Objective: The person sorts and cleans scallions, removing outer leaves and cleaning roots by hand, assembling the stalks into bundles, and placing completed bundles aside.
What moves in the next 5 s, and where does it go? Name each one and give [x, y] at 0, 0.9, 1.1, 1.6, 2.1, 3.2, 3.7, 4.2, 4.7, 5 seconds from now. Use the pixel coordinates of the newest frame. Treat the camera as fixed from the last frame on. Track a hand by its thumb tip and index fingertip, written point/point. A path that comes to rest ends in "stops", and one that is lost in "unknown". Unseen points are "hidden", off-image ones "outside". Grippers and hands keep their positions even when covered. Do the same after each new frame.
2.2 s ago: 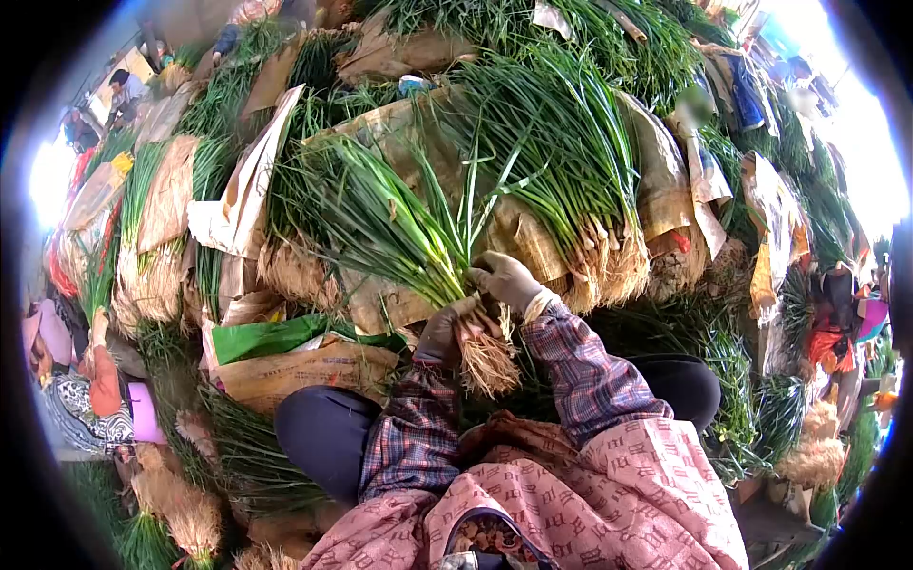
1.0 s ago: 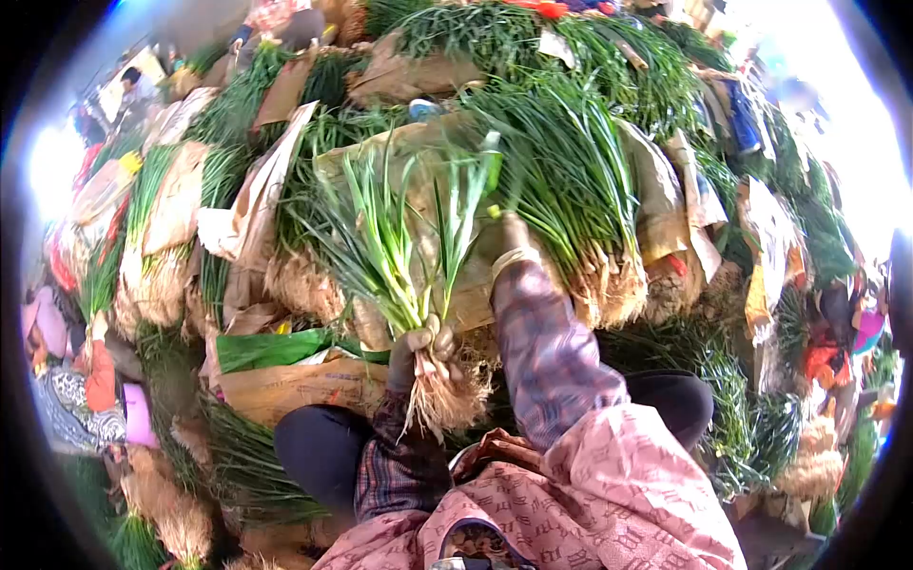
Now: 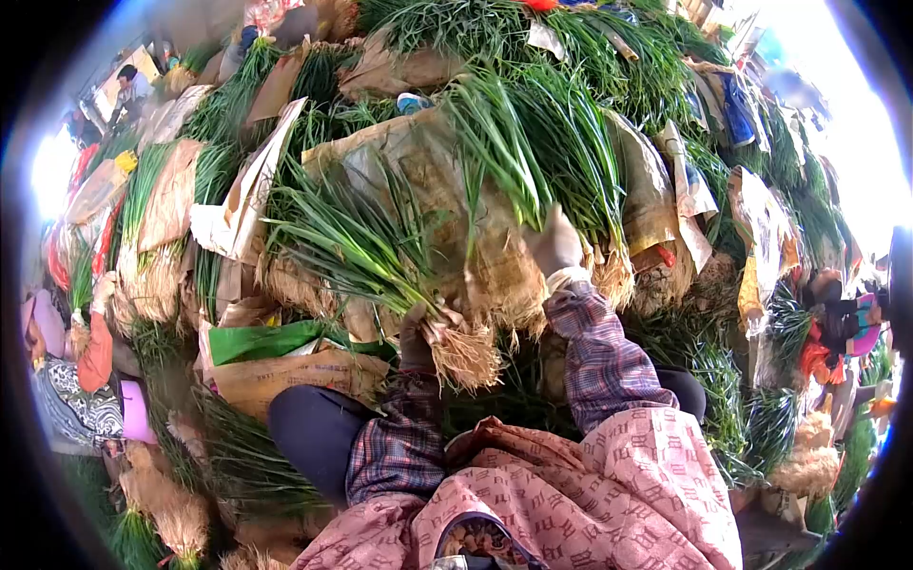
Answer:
bunch of scallions with roots: [392, 278] [404, 293] [409, 295] [396, 289] [314, 277] [392, 275] [405, 278] [397, 282] [375, 279] [379, 284]
left hand: [411, 305]/[435, 297] [429, 327]/[445, 341] [429, 334]/[443, 338] [426, 343]/[438, 345] [367, 305]/[383, 300] [430, 316]/[446, 319] [437, 317]/[452, 329] [422, 319]/[436, 303] [409, 315]/[419, 332] [423, 325]/[436, 332]
right hand: [529, 223]/[545, 220] [468, 263]/[459, 270] [484, 260]/[474, 267] [449, 245]/[440, 249] [517, 307]/[514, 299] [510, 243]/[532, 238] [450, 269]/[457, 274] [456, 273]/[456, 280] [435, 267]/[435, 270] [452, 267]/[454, 263]

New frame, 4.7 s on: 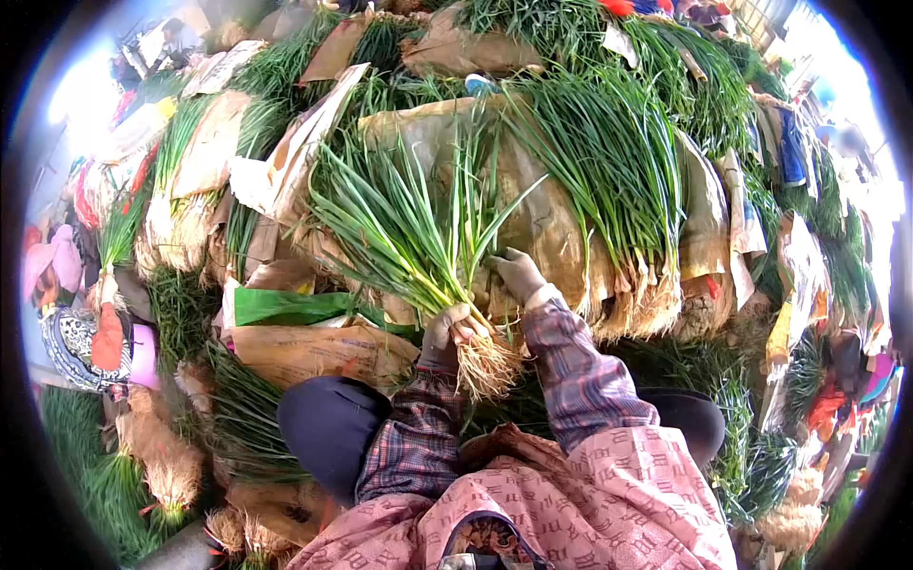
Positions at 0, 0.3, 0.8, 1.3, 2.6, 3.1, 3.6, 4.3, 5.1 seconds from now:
bunch of scallions with roots: [425, 264] [432, 270] [430, 272] [439, 270] [418, 250] [372, 231] [417, 251] [454, 248] [443, 234]
left hand: [454, 306]/[462, 325] [473, 321]/[484, 330] [465, 330]/[481, 331] [472, 329]/[487, 332] [464, 319]/[462, 308] [447, 322]/[439, 308] [466, 333]/[459, 316] [488, 324]/[485, 327] [481, 275]/[489, 273]
right hand: [490, 261]/[488, 263] [509, 264]/[510, 259] [504, 260]/[497, 253] [556, 246]/[552, 246] [671, 108]/[660, 113] [472, 94]/[480, 115] [644, 99]/[637, 103] [517, 243]/[515, 243] [609, 280]/[622, 267]

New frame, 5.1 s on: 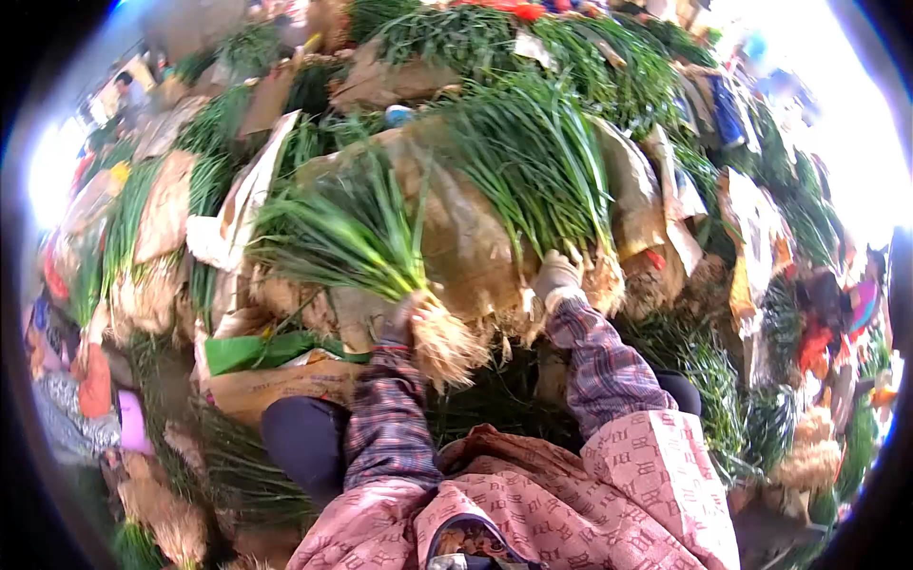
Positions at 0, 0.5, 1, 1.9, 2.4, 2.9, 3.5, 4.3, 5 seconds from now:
bunch of scallions with roots: [378, 259] [377, 288] [381, 288] [388, 271] [397, 280] [389, 275] [385, 264] [406, 271] [414, 262]
left hand: [419, 291]/[427, 288] [414, 318]/[432, 308] [412, 330]/[428, 324] [420, 311]/[437, 301] [410, 314]/[429, 310] [414, 315]/[430, 302] [412, 308]/[433, 294] [420, 320]/[433, 320] [439, 307]/[460, 290]
right hand: [544, 274]/[555, 259] [455, 311]/[467, 304] [448, 268]/[447, 278] [452, 293]/[469, 296] [524, 223]/[531, 203] [491, 262]/[488, 260] [471, 329]/[468, 326] [466, 266]/[482, 282] [517, 304]/[510, 292]

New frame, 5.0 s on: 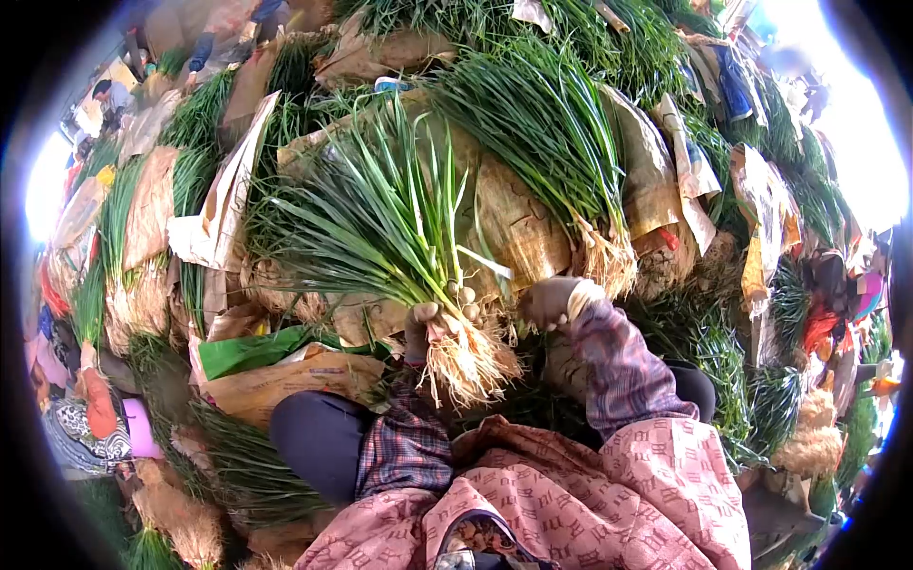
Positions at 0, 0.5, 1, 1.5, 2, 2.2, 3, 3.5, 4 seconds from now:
bunch of scallions with roots: [407, 256] [418, 248] [413, 254] [401, 261] [400, 252] [409, 258] [407, 250] [388, 247] [343, 277]
pile of loose scallions: [553, 150] [553, 150] [553, 150] [553, 150] [553, 150] [553, 150] [553, 150] [561, 152] [533, 177]
left hand: [437, 307]/[461, 286] [449, 295]/[475, 278] [442, 304]/[453, 305] [437, 296]/[466, 274] [437, 303]/[455, 301] [445, 301]/[461, 304] [450, 300]/[475, 276] [431, 308]/[452, 262] [374, 332]/[400, 275]
right hand: [523, 292]/[515, 279] [523, 208]/[514, 219] [482, 253]/[489, 245] [528, 336]/[523, 330] [512, 227]/[525, 216] [471, 246]/[473, 247] [525, 278]/[516, 266] [588, 204]/[603, 194] [552, 225]/[560, 222]

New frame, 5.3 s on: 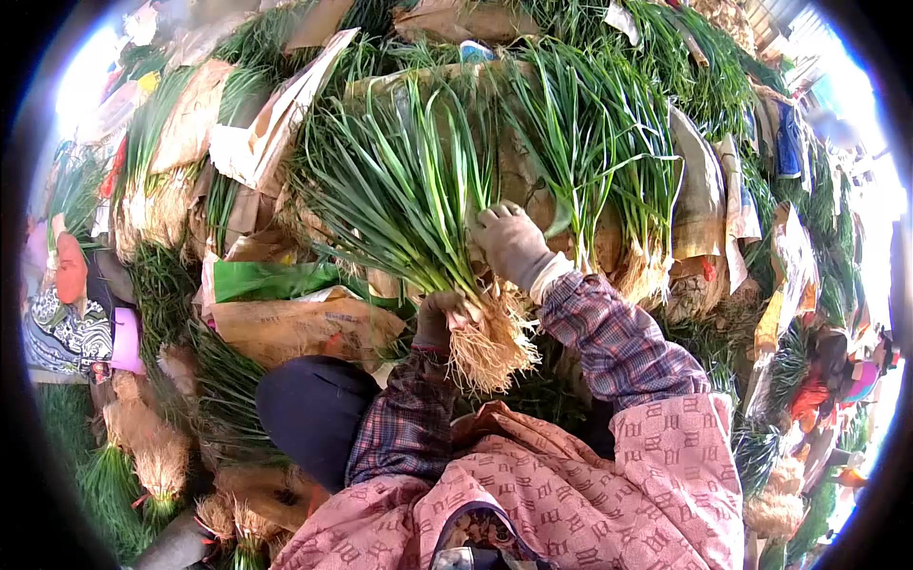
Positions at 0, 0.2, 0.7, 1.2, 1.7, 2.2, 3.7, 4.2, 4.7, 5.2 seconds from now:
left hand: [445, 302]/[459, 297] [444, 300]/[459, 298] [436, 292]/[453, 299] [434, 288]/[448, 294] [430, 283]/[444, 290] [435, 285]/[447, 287] [453, 277]/[476, 271] [446, 282]/[467, 281] [454, 290]/[469, 294] [451, 291]/[470, 307]
right hand: [496, 246]/[483, 219] [494, 246]/[496, 236] [504, 220]/[522, 215] [486, 243]/[480, 242] [472, 221]/[472, 221] [502, 243]/[514, 254] [520, 257]/[522, 249] [537, 232]/[538, 229] [541, 222]/[532, 228] [500, 196]/[491, 199]

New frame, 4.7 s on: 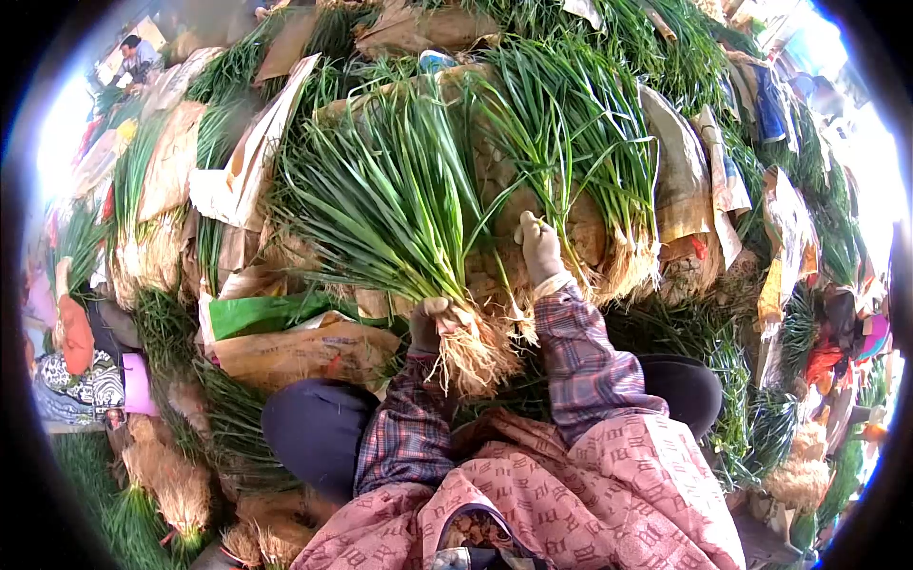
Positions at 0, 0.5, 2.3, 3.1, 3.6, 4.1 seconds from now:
bunch of scallions with roots: [414, 245] [423, 248] [416, 265] [406, 289] [420, 292] [421, 266]
left hand: [436, 304]/[451, 306] [437, 304]/[458, 318] [445, 327]/[459, 327] [408, 355]/[441, 329] [443, 345]/[472, 337] [464, 343]/[473, 349]
right hand: [517, 225]/[509, 231] [471, 204]/[463, 208] [533, 342]/[535, 338] [479, 261]/[460, 287] [488, 242]/[482, 236] [630, 280]/[631, 281]

